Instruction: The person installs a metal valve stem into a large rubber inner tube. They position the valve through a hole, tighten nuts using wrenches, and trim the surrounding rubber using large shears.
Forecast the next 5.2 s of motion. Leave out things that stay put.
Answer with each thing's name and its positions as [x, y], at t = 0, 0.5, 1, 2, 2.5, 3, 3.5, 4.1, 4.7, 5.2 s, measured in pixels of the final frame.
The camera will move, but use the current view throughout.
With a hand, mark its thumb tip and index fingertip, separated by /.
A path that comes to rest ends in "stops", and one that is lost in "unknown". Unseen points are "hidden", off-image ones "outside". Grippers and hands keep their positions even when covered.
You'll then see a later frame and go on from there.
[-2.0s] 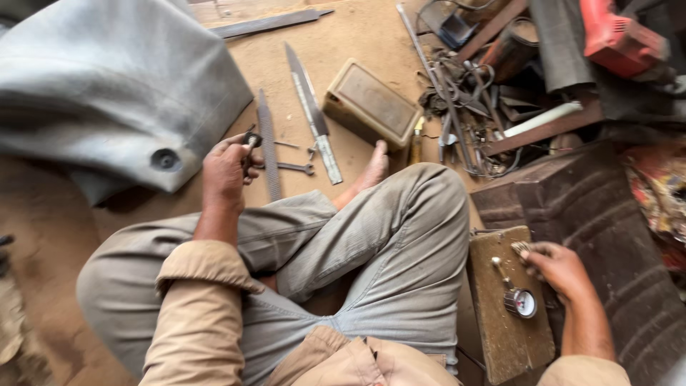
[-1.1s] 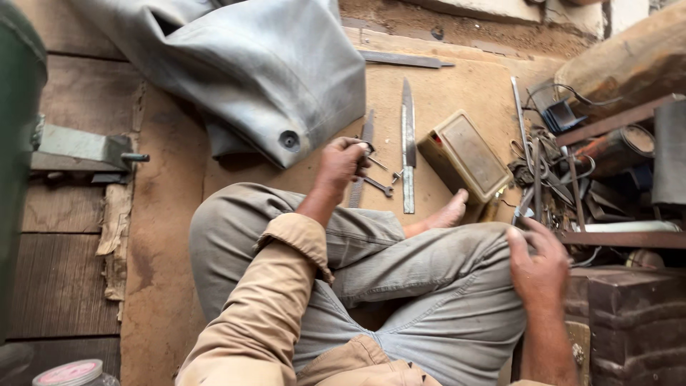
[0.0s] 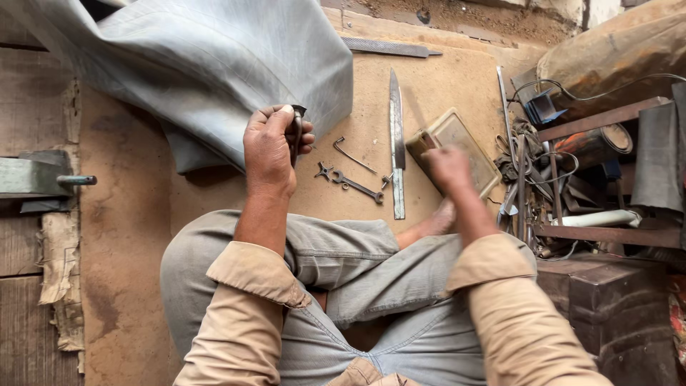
bent metal valve stem: [296, 129] [300, 131] [304, 126] [331, 138] [316, 148] [318, 152] [314, 155] [314, 152] [308, 149] [317, 154]
shorter flat metal file: [421, 127] [496, 151] [466, 127] stops
cross-shaped valve tool: [324, 170] [324, 170] [324, 170] [324, 170] [324, 170] [324, 170] [324, 170] [324, 170] [323, 168] [387, 198]
small metal nut: [345, 187] [345, 187] [345, 187] [367, 152] hidden hidden hidden hidden hidden hidden
tan plastic lidded box: [459, 153] [459, 153] [459, 153] [459, 153] [459, 153] [459, 153] [444, 155] [451, 153] [452, 163] [452, 163]
left hand: [285, 109]/[290, 109] [290, 112]/[294, 112] [294, 108]/[297, 112] [301, 114]/[301, 120] [287, 110]/[290, 114] [295, 116]/[295, 117] [290, 121]/[291, 122] [289, 115]/[291, 117] [283, 107]/[282, 111] [291, 117]/[293, 120]
right hand: [429, 155]/[434, 160] [432, 159]/[438, 141] [369, 180]/[366, 169] [373, 152]/[366, 145] [389, 139]/[387, 143] [381, 174]/[374, 168] [430, 180]/[432, 177] [427, 172]/[428, 162] [345, 189]/[315, 171] [402, 202]/[380, 195]

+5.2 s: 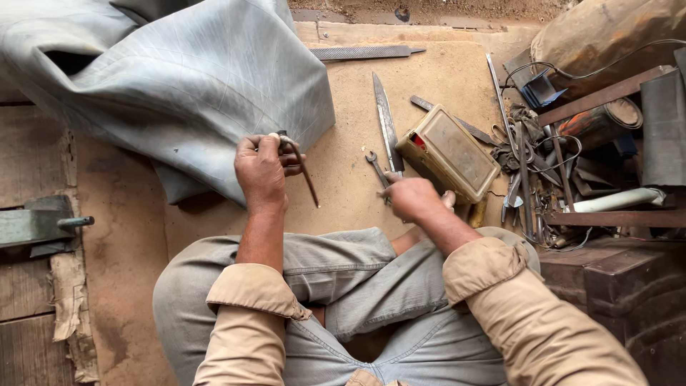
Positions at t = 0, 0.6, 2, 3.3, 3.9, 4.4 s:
bent metal valve stem: [303, 168] [331, 153] [333, 119] [340, 126] [344, 127] [343, 134]
cross-shaped valve tool: [386, 199] hidden [390, 184] stops
left hand: [272, 136]/[275, 138] [298, 137]/[298, 138] [285, 130]/[291, 125] [294, 135]/[302, 132] [297, 138]/[308, 140] [306, 139]/[313, 133]
right hand: [401, 201]/[379, 197] [350, 173]/[347, 183] [404, 130]/[391, 125] [384, 143]/[383, 128] [385, 142]/[386, 128] [387, 148]/[382, 138]

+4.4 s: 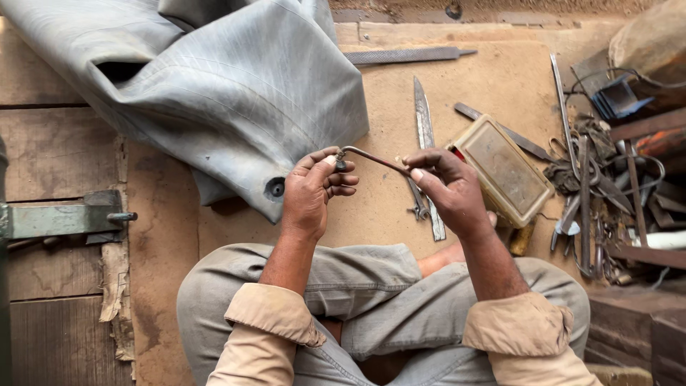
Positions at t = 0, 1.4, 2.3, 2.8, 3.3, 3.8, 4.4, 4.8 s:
bent metal valve stem: [368, 155] [384, 181] stops
left hand: [327, 160]/[337, 151] [377, 186]/[379, 172] stops
right hand: [415, 174]/[411, 162] [390, 190]/[388, 173] [389, 192]/[391, 168] [390, 185]/[390, 177] [386, 191]/[387, 175] stops

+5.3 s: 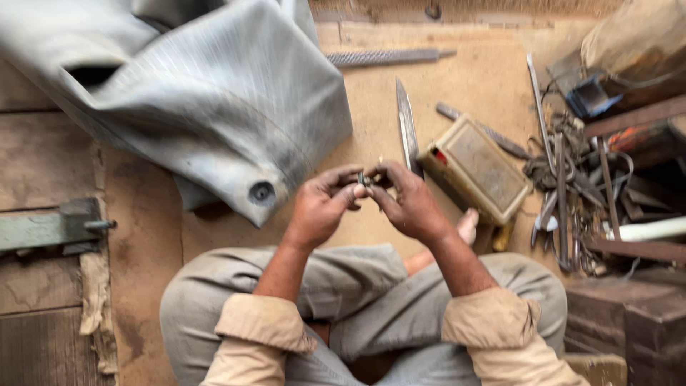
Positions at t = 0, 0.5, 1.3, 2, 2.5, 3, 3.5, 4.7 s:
left hand: [359, 186]/[361, 168] [387, 211]/[362, 152] [378, 191]/[362, 151] [376, 191]/[365, 152] [375, 191]/[363, 153] [377, 191]/[364, 151] [376, 192]/[367, 153] [371, 194]/[362, 156]
right hand: [367, 186]/[370, 171] [384, 172]/[371, 176] [382, 172]/[375, 164] [366, 181]/[372, 171] [365, 183]/[371, 173] [374, 175]/[362, 183] [374, 175]/[367, 179] [366, 180]/[371, 177]

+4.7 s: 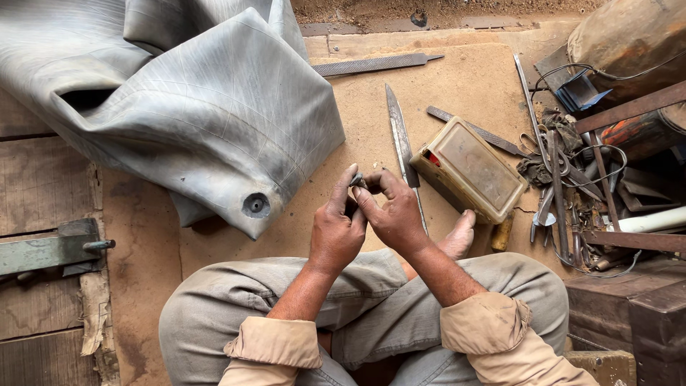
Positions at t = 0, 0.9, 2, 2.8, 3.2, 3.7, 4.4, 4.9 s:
bent metal valve stem: [357, 184] [357, 188] [358, 187] [355, 183] [357, 186] [357, 185] [356, 184] [339, 184]
left hand: [363, 204]/[352, 167] [362, 204]/[358, 166] [361, 205]/[357, 164] [367, 200]/[347, 163] [362, 206]/[353, 167] [361, 205]/[354, 167] [366, 199]/[355, 172] [340, 178]/[349, 175]
right hand: [356, 190]/[362, 187] [361, 189]/[366, 183] [358, 188]/[364, 181] [371, 177]/[361, 177] [359, 190]/[367, 183] [358, 188]/[362, 179] [395, 163]/[375, 173] [514, 123]/[496, 122]

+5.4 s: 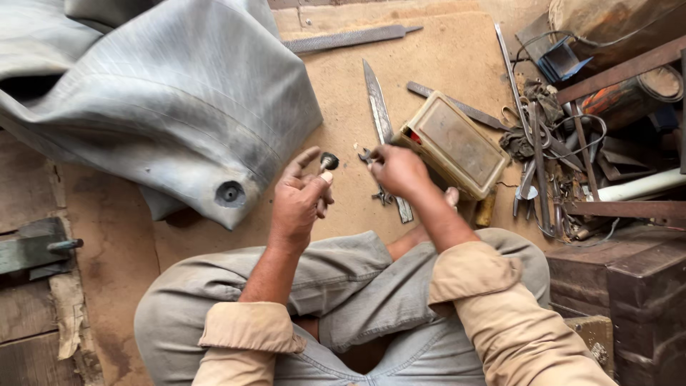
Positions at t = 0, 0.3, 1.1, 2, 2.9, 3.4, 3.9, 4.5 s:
bent metal valve stem: [325, 169] [323, 170] [300, 170] [306, 167] [297, 153] [327, 171] stops
small open-ended wrench: [370, 164] [367, 167] [359, 164] [333, 167] [347, 181] [357, 137] [339, 155] [357, 151]
left hand: [327, 177]/[320, 152] [310, 170]/[329, 156] [292, 162]/[303, 150] [305, 162]/[311, 149] [298, 155]/[296, 140] [329, 182]/[318, 157] [336, 188]/[318, 156] [334, 185]/[320, 161]
right hand: [371, 170]/[377, 161] [376, 178]/[383, 175] [357, 164]/[360, 158] [342, 175]/[341, 169] [349, 185]/[345, 180] [368, 136]/[365, 128] [340, 157]/[341, 153] [376, 128]/[378, 126]

